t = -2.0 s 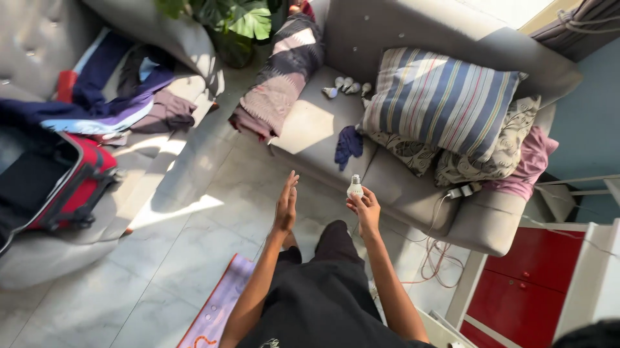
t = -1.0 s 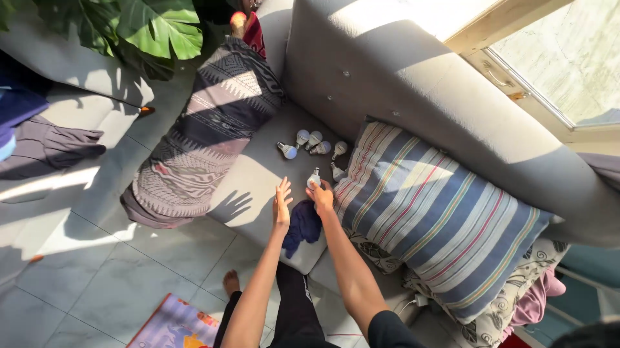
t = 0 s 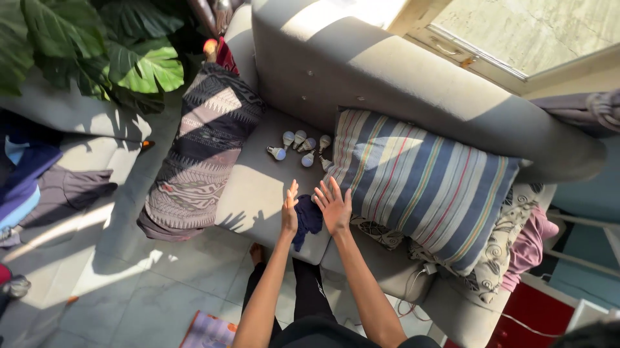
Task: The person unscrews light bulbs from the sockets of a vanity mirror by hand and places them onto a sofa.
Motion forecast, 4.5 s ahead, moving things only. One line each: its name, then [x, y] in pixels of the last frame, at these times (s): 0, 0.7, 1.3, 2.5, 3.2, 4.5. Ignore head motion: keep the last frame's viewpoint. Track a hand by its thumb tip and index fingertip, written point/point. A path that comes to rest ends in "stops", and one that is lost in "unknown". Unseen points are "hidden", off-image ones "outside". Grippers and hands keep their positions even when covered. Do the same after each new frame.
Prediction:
left hand: [287, 192]/[294, 180] [350, 259]/[359, 246] outside outside outside outside
right hand: [349, 190]/[331, 178] [411, 312]/[397, 280] outside outside outside outside

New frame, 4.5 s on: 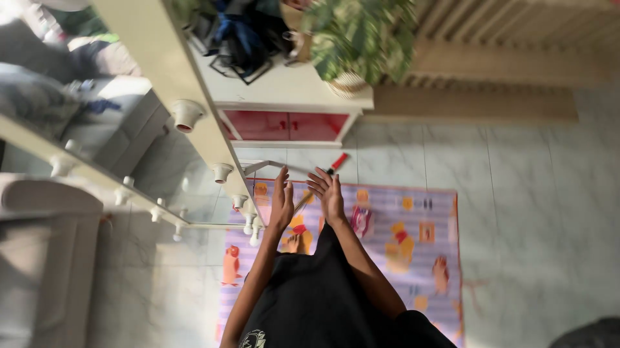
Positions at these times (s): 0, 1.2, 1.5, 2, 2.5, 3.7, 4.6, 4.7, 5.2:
white LED light bulb: hidden [96, 16] [96, 16] [96, 16] [129, 19] [140, 2] [136, 2] stops
left hand: [290, 183]/[285, 167] [158, 123]/[138, 112] [139, 79]/[106, 72] [140, 16]/[76, 12] [135, 6]/outside outside outside outside outside
right hand: [337, 176]/[316, 170] [201, 69]/[192, 75] [158, 40]/[149, 66] outside/[102, 15] outside/[115, 14] outside/[134, 8] outside stops

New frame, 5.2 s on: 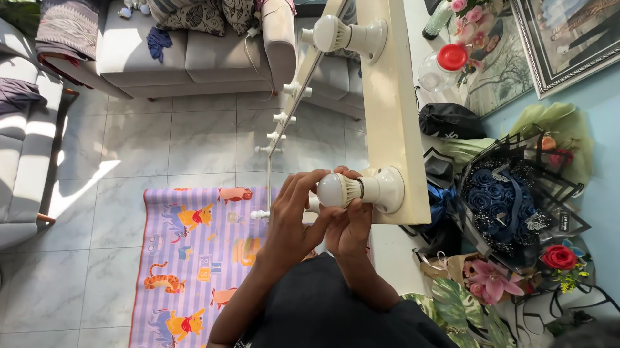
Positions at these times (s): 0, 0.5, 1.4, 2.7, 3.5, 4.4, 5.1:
left hand: [343, 208]/[325, 173] [337, 197]/[327, 166] [334, 196]/[324, 165] [345, 188]/[324, 180] [343, 192]/[320, 176] [341, 187]/[321, 181] [331, 195]/[324, 166]
right hand: [360, 199]/[348, 173] [357, 198]/[349, 169] [357, 193]/[346, 168] [355, 197]/[352, 167] [342, 195]/[348, 153] [350, 197]/[349, 164] [345, 200]/[347, 163]

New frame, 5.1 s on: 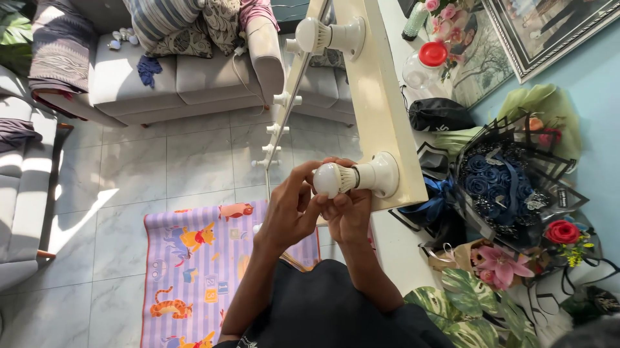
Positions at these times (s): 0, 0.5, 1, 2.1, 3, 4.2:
white LED light bulb: [333, 180] [330, 179] [335, 179] [337, 174] [327, 178] [177, 244]
left hand: [326, 193]/[317, 166] [327, 194]/[312, 179] [330, 191]/[314, 176] [339, 189]/[326, 165] [324, 173]/[307, 181] [123, 277]/[132, 253]
right hand: [339, 197]/[339, 163] [337, 195]/[333, 163] [347, 194]/[339, 161] [348, 189]/[340, 156] [337, 191]/[321, 159] [173, 248]/[176, 240]

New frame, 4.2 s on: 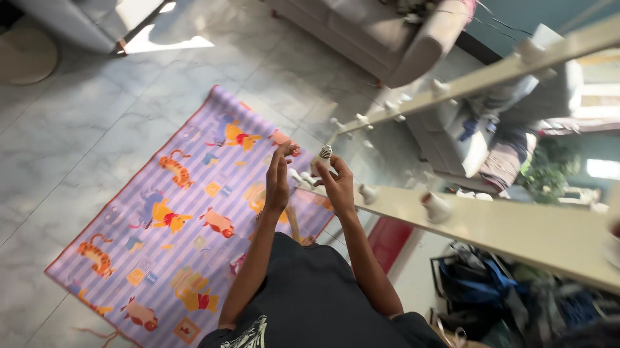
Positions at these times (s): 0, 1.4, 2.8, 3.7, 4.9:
white LED light bulb: [322, 162] [279, 20] outside outside outside
left hand: [281, 157]/[290, 141] outside outside outside outside
right hand: [320, 164]/[320, 158] [277, 28]/[282, 28] outside outside outside

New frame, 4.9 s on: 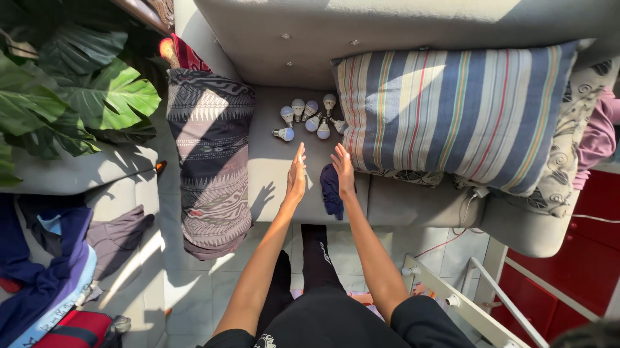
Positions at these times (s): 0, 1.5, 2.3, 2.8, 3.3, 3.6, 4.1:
left hand: [298, 158]/[300, 144] [433, 328]/[441, 316] outside outside outside outside outside
right hand: [348, 155]/[339, 145] outside outside outside outside outside outside

